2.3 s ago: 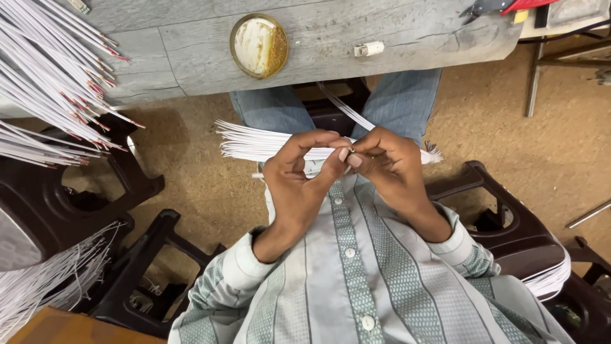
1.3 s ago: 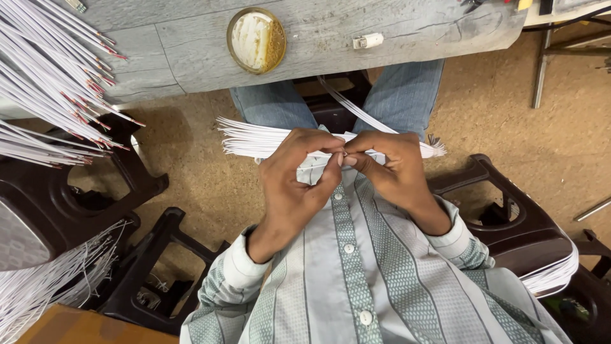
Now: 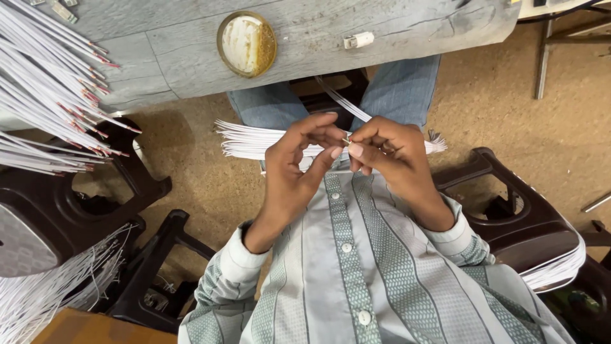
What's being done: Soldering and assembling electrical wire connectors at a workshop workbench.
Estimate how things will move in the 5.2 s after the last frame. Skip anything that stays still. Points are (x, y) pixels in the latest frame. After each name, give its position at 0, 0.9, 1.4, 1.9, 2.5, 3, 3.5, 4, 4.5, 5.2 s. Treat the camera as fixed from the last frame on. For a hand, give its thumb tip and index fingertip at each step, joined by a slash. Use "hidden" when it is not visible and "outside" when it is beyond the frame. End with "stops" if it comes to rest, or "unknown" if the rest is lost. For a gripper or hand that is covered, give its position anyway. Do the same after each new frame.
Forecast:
white cable: (346, 142) (345, 148) (345, 141) (322, 120) (345, 100) (340, 108) (350, 102) (290, 105) (287, 113) (278, 113)
left hand: (341, 151)/(332, 115) (339, 151)/(330, 122) (337, 140)/(340, 124) outside (340, 57)/(345, 41) (342, 55)/(348, 44) (349, 66)/(342, 48) (355, 127)/(358, 116) (355, 144)/(356, 137) (328, 136)/(331, 128)
right hand: (352, 146)/(353, 148) (350, 152)/(349, 153) (352, 143)/(351, 143) (385, 77)/(384, 77) (387, 65)/(389, 63) (382, 69)/(387, 72) (387, 79)/(390, 79) (375, 120)/(382, 99) (366, 132)/(372, 124) (394, 97)/(390, 96)

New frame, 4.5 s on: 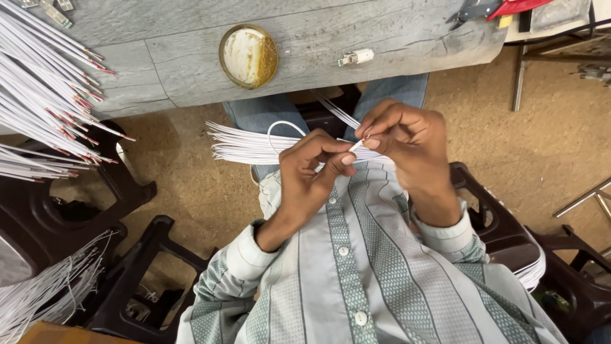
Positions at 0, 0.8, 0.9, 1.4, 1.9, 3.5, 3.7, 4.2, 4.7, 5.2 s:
white cable: (284, 122) (274, 122) (301, 165) (274, 166) (276, 166) (269, 124) (273, 113) (268, 115) (269, 115) (263, 116)
black soldering iron: hidden hidden hidden hidden hidden hidden (475, 53) (476, 53) (447, 107) (395, 132)
left hand: (351, 154)/(352, 147) (324, 146)/(327, 137) (263, 109)/(271, 96) (244, 76)/(257, 60) (246, 76)/(251, 65) (336, 105)/(344, 95) (354, 100)/(355, 93) (347, 95)/(342, 88) (341, 84)/(348, 72) (335, 83)/(344, 70)
right hand: (362, 143)/(368, 135) (390, 109)/(386, 108) (390, 109)/(388, 107) (399, 101)/(400, 101) (404, 96)/(405, 96) unknown

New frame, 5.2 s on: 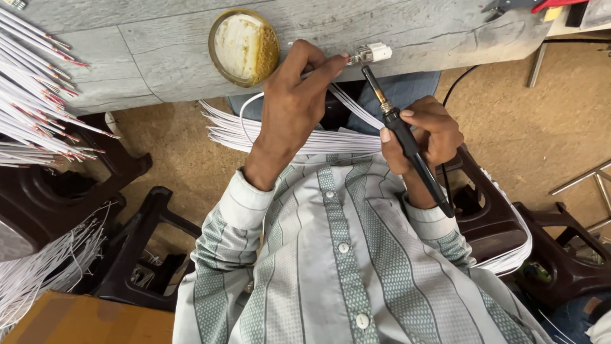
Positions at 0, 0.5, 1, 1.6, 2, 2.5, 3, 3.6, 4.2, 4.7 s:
left hand: (332, 69)/(344, 55) (324, 74)/(343, 57) (322, 77)/(344, 57) (322, 77)/(343, 57) (324, 78)/(342, 58) (322, 79)/(342, 56) (324, 77)/(340, 56) (335, 77)/(342, 59) (330, 78)/(341, 59) (327, 78)/(340, 59)
right hand: (387, 124)/(411, 113) (383, 124)/(404, 111) (380, 124)/(401, 111) (382, 130)/(401, 119) (378, 128)/(394, 120) (379, 129)/(396, 121) (380, 129)/(399, 122) (382, 130)/(401, 127) stops

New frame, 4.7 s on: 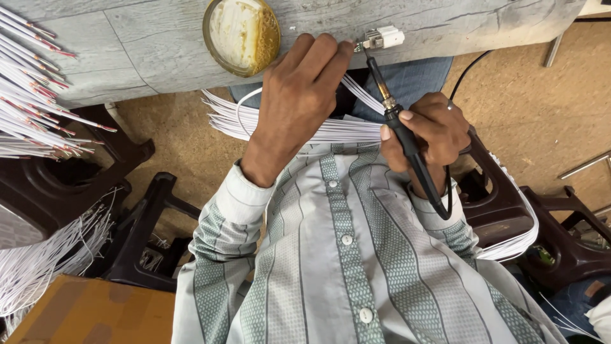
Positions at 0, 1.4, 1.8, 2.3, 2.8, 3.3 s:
black soldering iron: (401, 129) (538, 35) (537, 31) (453, 104) (399, 130) (383, 134)
left hand: (332, 63)/(346, 43) (342, 67)/(349, 49) (339, 62)/(351, 52) (346, 62)/(347, 50) stops
right hand: (388, 122)/(409, 118) outside outside (439, 84)/(473, 78) (384, 122)/(410, 112) (372, 126)/(388, 122)

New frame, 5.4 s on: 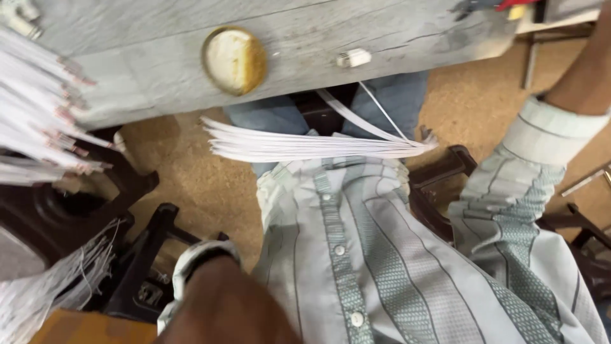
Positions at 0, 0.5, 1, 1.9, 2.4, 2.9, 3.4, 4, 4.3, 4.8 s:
white cable: hidden hidden (277, 169) (335, 172) (290, 177) (308, 179) (307, 173) (305, 178) (313, 173) (295, 175)
red-handled wire cutters: (496, 5) (496, 5) (496, 5) (489, 27) (366, 199) (362, 178) (358, 174) (359, 182) (362, 181) (331, 197)
left hand: (320, 211)/(335, 199) (264, 214)/(268, 192) (225, 178)/(229, 160) (324, 174)/(325, 159) (304, 171)/(302, 168) (324, 175)/(318, 180) (316, 166)/(316, 168) (323, 168)/(321, 169) (327, 173)/(322, 166) (315, 160)/(314, 156)

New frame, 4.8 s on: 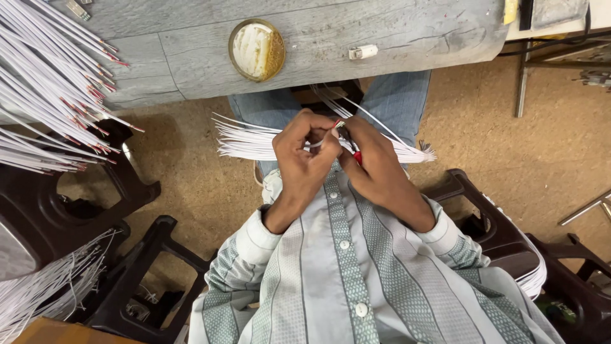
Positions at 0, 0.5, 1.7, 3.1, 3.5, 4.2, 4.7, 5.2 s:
white cable: (313, 145) (336, 131) (337, 127) (271, 134) (269, 151) (256, 179) (321, 169) (262, 176)
red-handled wire cutters: (350, 144) (356, 138) (357, 136) (476, 12) (479, 22) stops
left hand: (332, 132)/(332, 128) (338, 136)/(340, 124) (337, 131)/(340, 123) (338, 132)/(349, 122) (352, 151)/(355, 133) (339, 154)/(328, 131) (344, 159)/(337, 136) (343, 156)/(336, 140)
right hand: (343, 150)/(339, 122) (348, 141)/(350, 125) (347, 140)/(347, 130) (493, 39)/(492, 26) (358, 150)/(357, 142) (348, 161)/(355, 151) stops

